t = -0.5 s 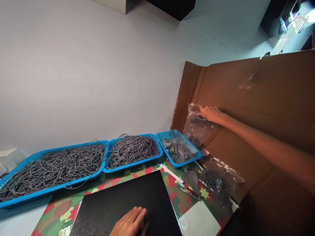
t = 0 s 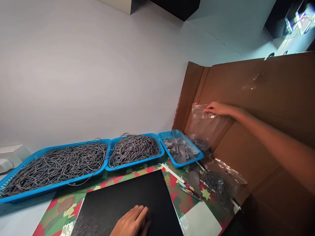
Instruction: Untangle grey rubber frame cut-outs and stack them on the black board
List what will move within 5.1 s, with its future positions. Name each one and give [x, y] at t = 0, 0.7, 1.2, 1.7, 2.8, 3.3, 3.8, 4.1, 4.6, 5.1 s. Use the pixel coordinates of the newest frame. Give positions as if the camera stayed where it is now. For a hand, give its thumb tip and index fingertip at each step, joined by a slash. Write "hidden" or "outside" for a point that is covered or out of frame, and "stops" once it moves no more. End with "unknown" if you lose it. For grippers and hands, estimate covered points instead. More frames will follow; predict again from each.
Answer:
grey rubber frame cut-out: hidden hidden hidden hidden hidden [121, 109] [138, 188] [136, 235] stops
tangled clump of grey rubber frames: hidden hidden hidden hidden hidden hidden hidden hidden [131, 143] [122, 134]
right hand: [203, 112]/[208, 115] [177, 127]/[178, 125] [148, 185]/[147, 177] [147, 190]/[144, 178] [146, 190]/[142, 187] [146, 190]/[142, 186] [148, 181]/[146, 178] [150, 178]/[148, 177] [148, 181]/[146, 180] [147, 182]/[145, 180]

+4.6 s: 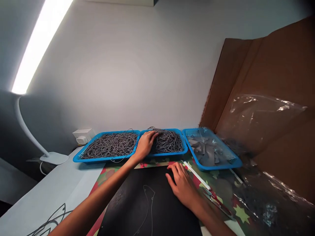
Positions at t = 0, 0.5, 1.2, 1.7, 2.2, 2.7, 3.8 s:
tangled clump of grey rubber frames: [155, 135] [148, 126] [129, 87] [129, 154] [146, 178] [146, 170] [135, 169]
left hand: [160, 136]/[158, 132] [147, 110]/[146, 108] [116, 49]/[113, 59] [146, 124]/[136, 135] [146, 165]/[144, 167] [152, 169]/[148, 168] [140, 165]/[136, 170]
right hand: [168, 174]/[167, 173] [167, 175]/[166, 173] [167, 175]/[166, 173] [164, 179]/[162, 172] stops

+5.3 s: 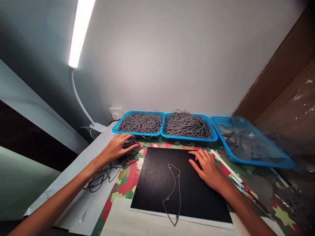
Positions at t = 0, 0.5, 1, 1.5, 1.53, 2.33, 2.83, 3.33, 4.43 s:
grey rubber frame cut-out: [173, 193] [173, 193] [173, 193] [173, 193] [173, 193] [173, 193] [173, 193] [173, 193] [185, 187]
grey rubber frame cut-out: hidden hidden hidden hidden hidden [111, 142] [95, 131] [154, 158] [164, 151]
small pile of dark rubber frames: [101, 178] [104, 174] [97, 187] [93, 189] stops
left hand: [137, 145]/[134, 140] [108, 180]/[108, 172] [92, 186]/[94, 195] [119, 161]/[118, 162] [124, 159]/[121, 160] [105, 127]/[106, 131] [93, 112]/[88, 112] [161, 151]/[158, 153] [179, 222]/[173, 207]
right hand: [191, 159]/[188, 154] [191, 160]/[188, 154] [191, 159]/[188, 155] [191, 159]/[188, 155] [191, 159]/[188, 155] [191, 160]/[188, 158] [179, 173]/[181, 175] [182, 170]/[186, 171] [197, 173]/[199, 178]

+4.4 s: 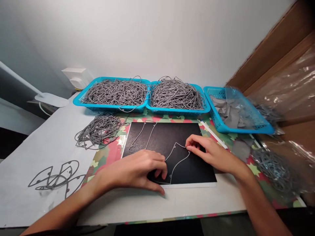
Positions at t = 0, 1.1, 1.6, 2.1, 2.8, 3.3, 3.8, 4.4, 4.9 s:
grey rubber frame cut-out: [175, 161] [167, 149] [176, 148] [171, 147] stops
grey rubber frame cut-out: [143, 136] [143, 136] [143, 136] [143, 136] [143, 138] [141, 139] [141, 139] [152, 135] [154, 132]
left hand: [167, 194]/[161, 181] [155, 137]/[155, 137] [156, 136]/[155, 139] [153, 137]/[153, 139] [141, 137]/[129, 141] [134, 144]/[127, 145] [134, 137]/[132, 139] [137, 134]/[136, 132] [144, 128]/[142, 128]
right hand: [187, 146]/[187, 150] [184, 153]/[184, 153] [192, 138]/[191, 142] [185, 137]/[186, 141] [185, 132]/[186, 137] [150, 121]/[153, 122] [156, 124]/[158, 124] [165, 125]/[168, 128] [166, 122]/[169, 125]

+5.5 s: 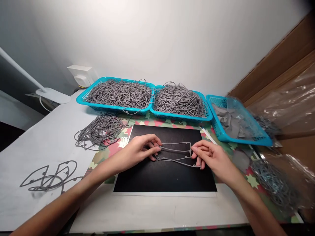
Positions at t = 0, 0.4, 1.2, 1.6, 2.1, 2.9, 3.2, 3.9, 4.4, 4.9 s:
grey rubber frame cut-out: [177, 157] [176, 152] [176, 152] [176, 152] [175, 152] [176, 150] [176, 151] [174, 152] [171, 152] [171, 151]
tangled clump of grey rubber frames: [100, 130] [100, 130] [100, 130] [100, 130] [100, 130] [100, 130] [100, 130] [100, 130] [100, 130] [94, 128]
left hand: [162, 149]/[160, 148] [161, 144]/[158, 146] [163, 156]/[158, 159] [162, 153]/[157, 158] [158, 152]/[155, 157] [165, 158]/[166, 157] [165, 157]/[166, 156] [162, 156]/[159, 156] [156, 140]/[154, 142] [129, 127]/[122, 128]
right hand: [190, 146]/[191, 152] [189, 142]/[190, 147] [191, 159]/[193, 157] [192, 157]/[194, 161] [192, 153]/[194, 158] [192, 150]/[193, 155] [195, 148]/[195, 152] [189, 153]/[190, 153] [188, 147]/[193, 152] [191, 141]/[196, 148]

